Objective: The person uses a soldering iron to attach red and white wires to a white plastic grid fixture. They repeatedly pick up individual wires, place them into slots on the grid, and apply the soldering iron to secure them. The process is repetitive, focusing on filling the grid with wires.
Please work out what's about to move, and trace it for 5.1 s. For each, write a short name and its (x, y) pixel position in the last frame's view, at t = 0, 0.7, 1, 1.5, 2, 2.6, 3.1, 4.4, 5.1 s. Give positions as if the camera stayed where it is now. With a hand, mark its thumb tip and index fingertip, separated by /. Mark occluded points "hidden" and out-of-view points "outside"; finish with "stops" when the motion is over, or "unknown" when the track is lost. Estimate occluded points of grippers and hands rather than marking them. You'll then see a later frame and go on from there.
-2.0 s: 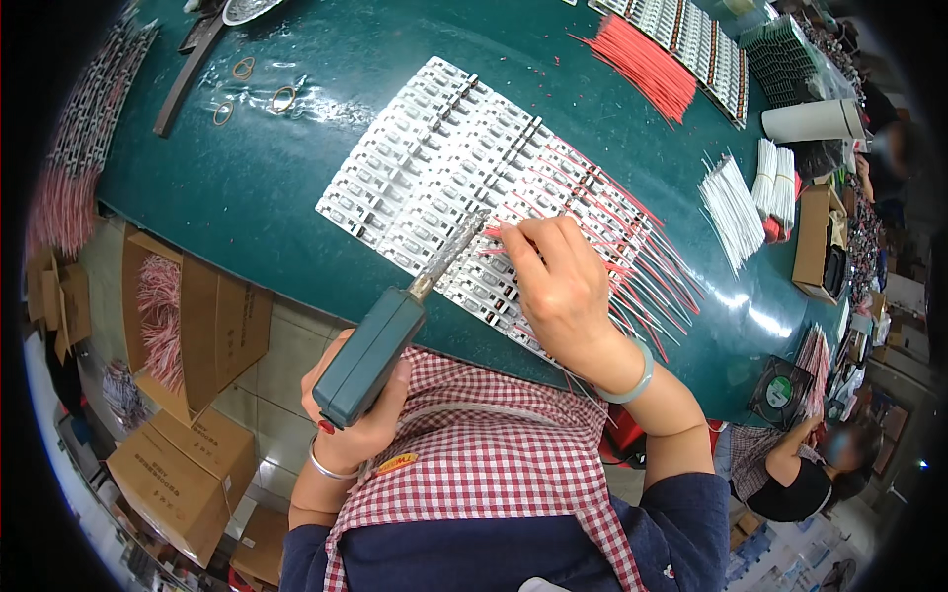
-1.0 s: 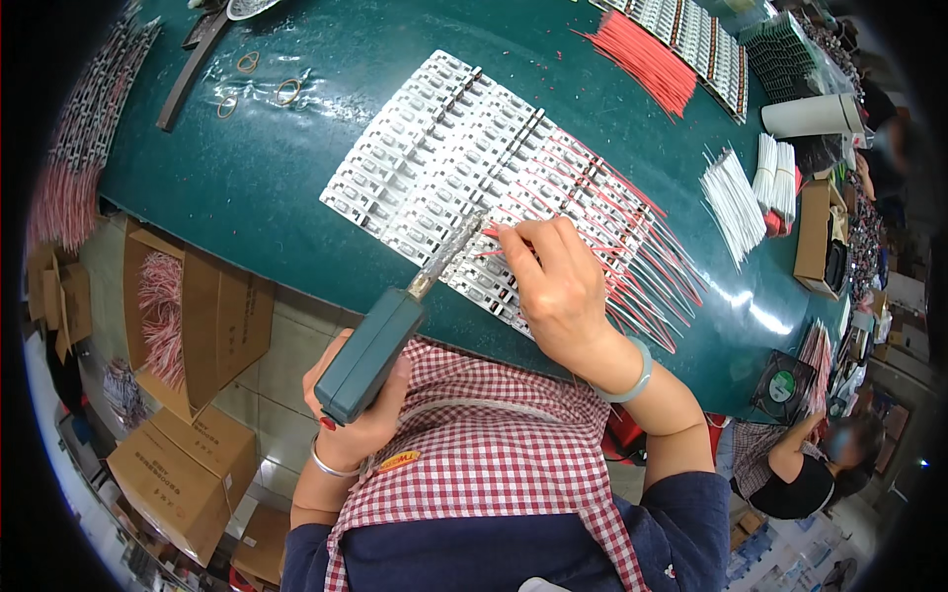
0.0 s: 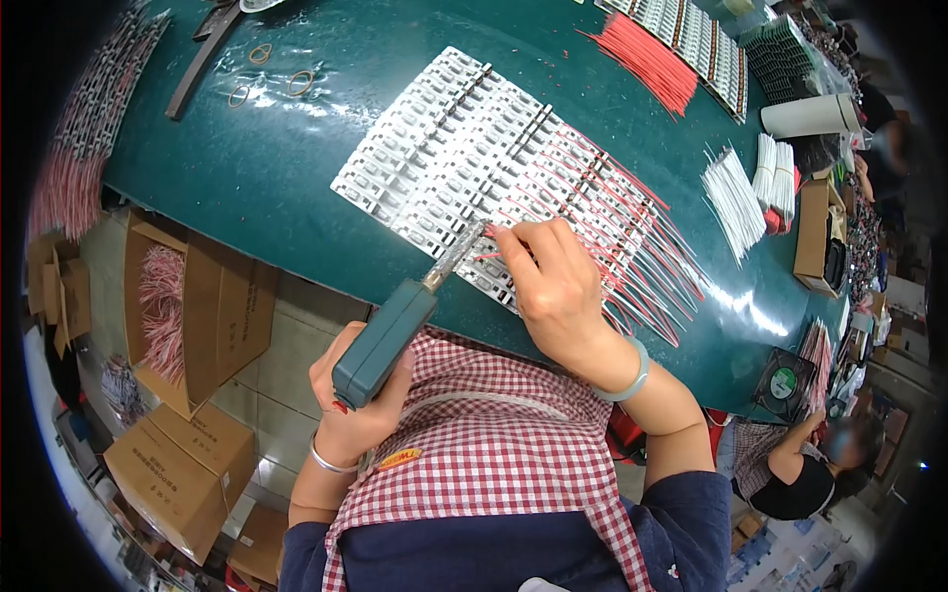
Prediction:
green soldering gun: (401, 315) (382, 323) (388, 329) (393, 327) (378, 337) (390, 337) (375, 345) (353, 349) (341, 317)
small bunch of red wires: (495, 243) (493, 250) (489, 255) (487, 254) (485, 264) (481, 271) (480, 278) (481, 297) (643, 82)
left hand: (406, 355)/(396, 342) (396, 367)/(385, 344) (396, 370)/(386, 350) (397, 369)/(389, 355) (392, 379)/(381, 358) (393, 379)/(384, 364) (386, 386)/(376, 363) (375, 387)/(359, 364) (362, 352)/(350, 326)
right hand: (510, 257)/(507, 230) (514, 266)/(508, 233) (511, 273)/(504, 241) (508, 273)/(502, 243) (508, 279)/(499, 246) (504, 282)/(494, 253) (502, 283)/(494, 252) (502, 293)/(489, 266) (645, 117)/(649, 89)

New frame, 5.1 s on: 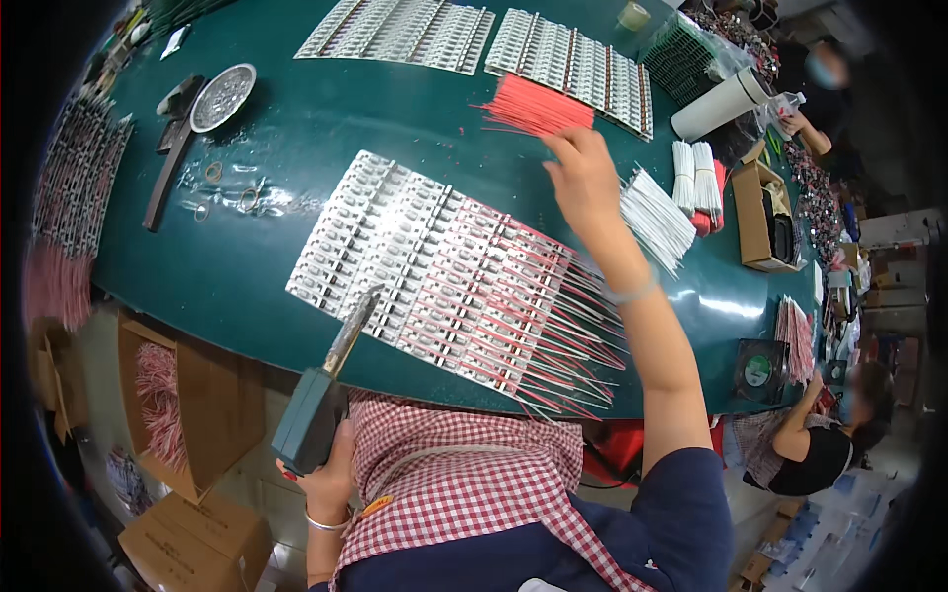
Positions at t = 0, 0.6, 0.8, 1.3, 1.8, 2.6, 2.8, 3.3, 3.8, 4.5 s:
green soldering gun: (314, 397) (319, 382) (318, 383) (308, 379) (332, 336) (401, 280) (405, 282) (394, 290) (391, 297) (393, 303)
small bunch of white wires: hidden hidden (642, 212) (591, 205) (513, 200) (483, 217) (483, 217) (480, 220) (475, 229) (473, 230)
left hand: (337, 425)/(322, 403) (345, 413)/(326, 383) (344, 414)/(324, 386) (335, 409)/(311, 378) (360, 377)/(340, 341) (406, 320)/(395, 302) (407, 320)/(399, 307) (401, 330)/(394, 315) (398, 337)/(388, 317) (397, 345)/(389, 332)
right hand: (552, 166)/(548, 139) (643, 228)/(639, 218) (646, 229)/(642, 216) (610, 217)/(603, 212) (529, 218)/(515, 196) (497, 242)/(483, 213) (498, 244)/(483, 213) (495, 244)/(484, 213) (491, 255)/(481, 220) (488, 252)/(479, 220)

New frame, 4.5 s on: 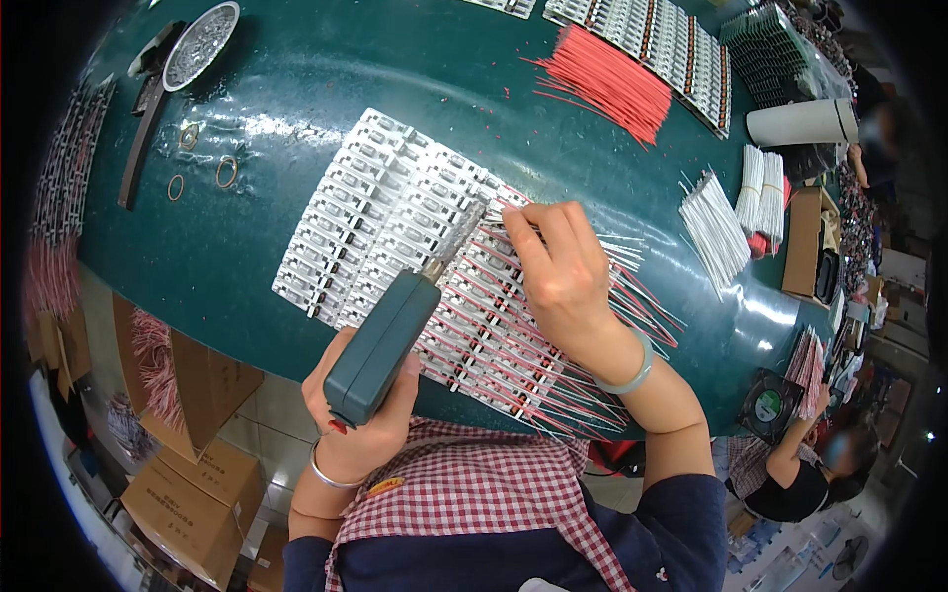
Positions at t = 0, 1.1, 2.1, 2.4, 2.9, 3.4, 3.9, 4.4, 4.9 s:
green soldering gun: (403, 311) (404, 321) (385, 338) (396, 337) (379, 347) (380, 352) (387, 351) (390, 350) (370, 361)
small bunch of white wires: (508, 222) (500, 234) (491, 246) (488, 245) (488, 246) (484, 262) stops
left hand: (406, 361)/(397, 348) (402, 368)/(395, 353) (396, 385)/(385, 367) (400, 381)/(388, 367) (390, 394)/(377, 371) (391, 399)/(376, 378) (391, 393)/(382, 383) (394, 391)/(385, 382) (386, 405)/(370, 382)
right hand: (522, 249)/(517, 212) (515, 262)/(508, 225) (506, 276)/(496, 241) (505, 277)/(497, 240) (503, 275)/(496, 240) (501, 290)/(490, 256) stops

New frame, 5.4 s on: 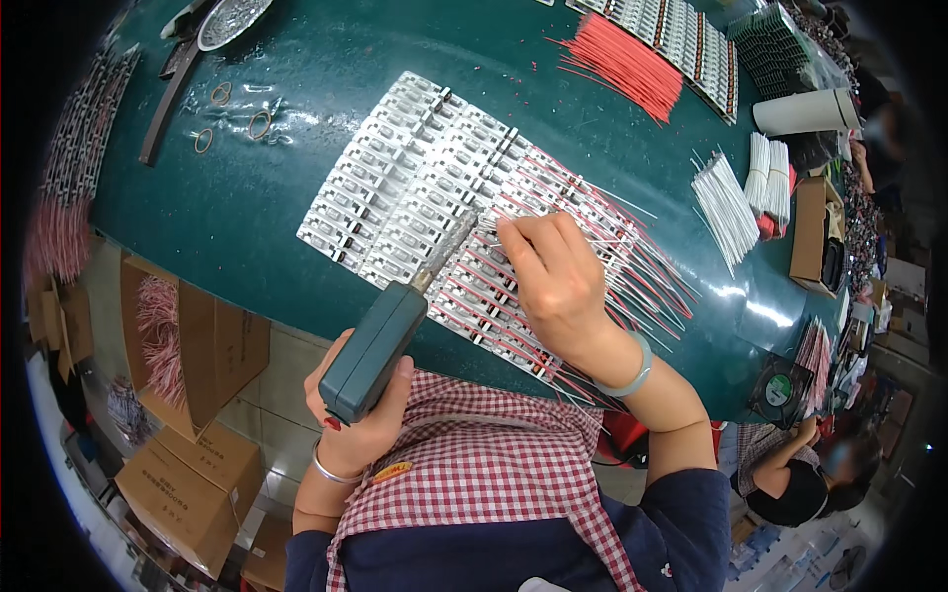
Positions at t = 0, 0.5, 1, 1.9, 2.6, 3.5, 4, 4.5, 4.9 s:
green soldering gun: (391, 320) (403, 316) (381, 330) (390, 331) (384, 341) (371, 349) (383, 348) (382, 350) (375, 351)
small bunch of white wires: (501, 228) (501, 227) (501, 229) (491, 238) (488, 248) (488, 247) (480, 254) stops
left hand: (403, 365)/(388, 344) (405, 359)/(397, 344) (396, 373)/(383, 348) (397, 373)/(389, 359) (392, 383)/(382, 363) (389, 389)/(373, 365) (391, 389)/(382, 372) stops
right hand: (518, 261)/(511, 223) (518, 260)/(511, 222) (518, 258)/(511, 223) (507, 268)/(501, 236) (505, 281)/(497, 248) (504, 277)/(495, 246) (497, 283)/(489, 255) stops

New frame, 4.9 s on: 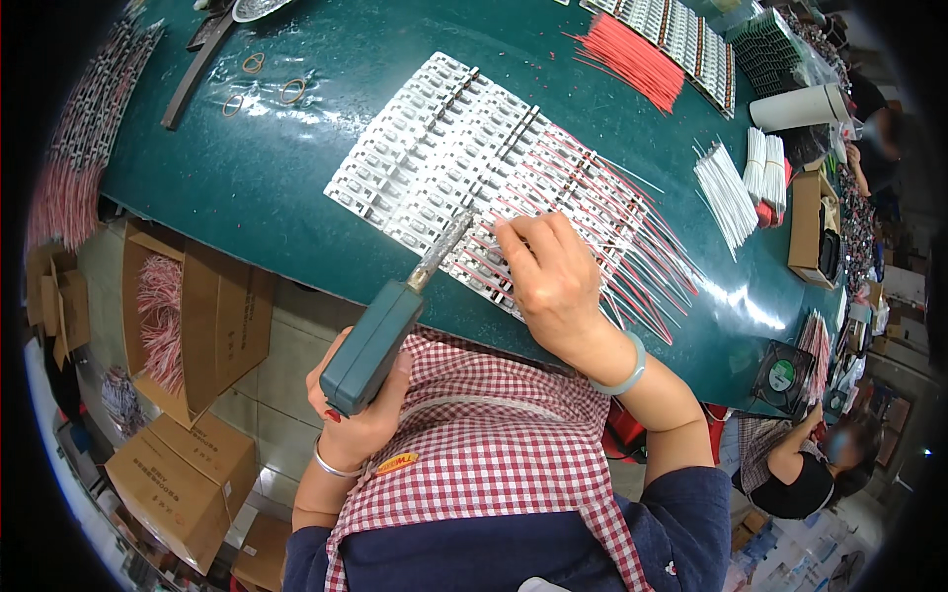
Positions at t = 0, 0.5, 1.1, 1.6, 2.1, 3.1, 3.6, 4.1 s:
green soldering gun: (390, 315) (380, 322) (394, 326) (394, 324) (347, 324) (327, 322) (331, 319) (368, 330)
small bunch of white wires: hidden hidden hidden hidden hidden (709, 184) (618, 190) (488, 258)
left hand: (401, 358)/(391, 337) (397, 365)/(385, 342) (402, 366)/(392, 350) (401, 365)/(392, 352) (371, 359)/(357, 332) (365, 356)/(343, 324) (368, 366)/(345, 330) (390, 372)/(376, 354)
right hand: (514, 255)/(506, 222) (513, 262)/(494, 223) (503, 256)/(495, 235) (502, 255)/(493, 236) (587, 207)/(580, 195) (720, 197)/(712, 194) (631, 209)/(622, 192) (504, 265)/(490, 247)

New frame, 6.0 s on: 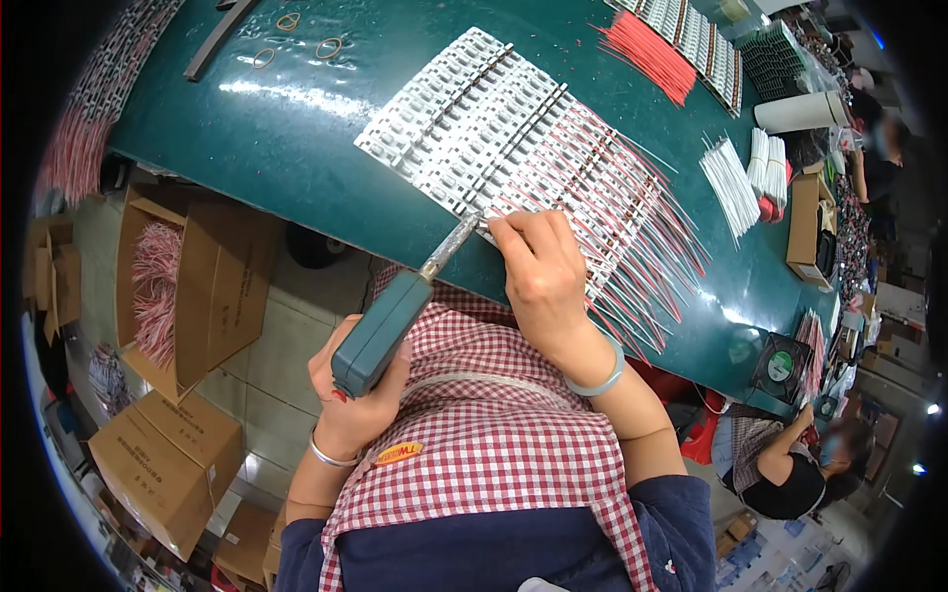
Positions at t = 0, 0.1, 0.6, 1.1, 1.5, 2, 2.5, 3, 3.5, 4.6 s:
green soldering gun: (400, 303) (401, 304) (387, 311) (375, 315) (390, 316) (383, 323) (388, 318) (340, 296) (305, 224) (220, 16)
small bunch of white wires: (493, 225) (494, 226) (493, 227) (494, 237) (491, 238) (490, 238) (491, 237) (488, 237) (474, 173) (701, 145)
left hand: (402, 348)/(393, 334) (401, 344)/(393, 334) (396, 351)/(387, 334) (388, 359)/(377, 337) (394, 360)/(387, 345) (391, 364)/(382, 351) (392, 356)/(385, 345) (370, 341)/(352, 316) (347, 270)/(316, 230) (246, 57)/(245, 45)
right hand: (509, 250)/(499, 219) (509, 250)/(499, 218) (508, 250)/(500, 218) (513, 254)/(501, 233) (509, 260)/(499, 233) (510, 264)/(501, 232) (508, 262)/(500, 232) (507, 265)/(498, 238) (493, 181)/(479, 173) (702, 152)/(702, 141)

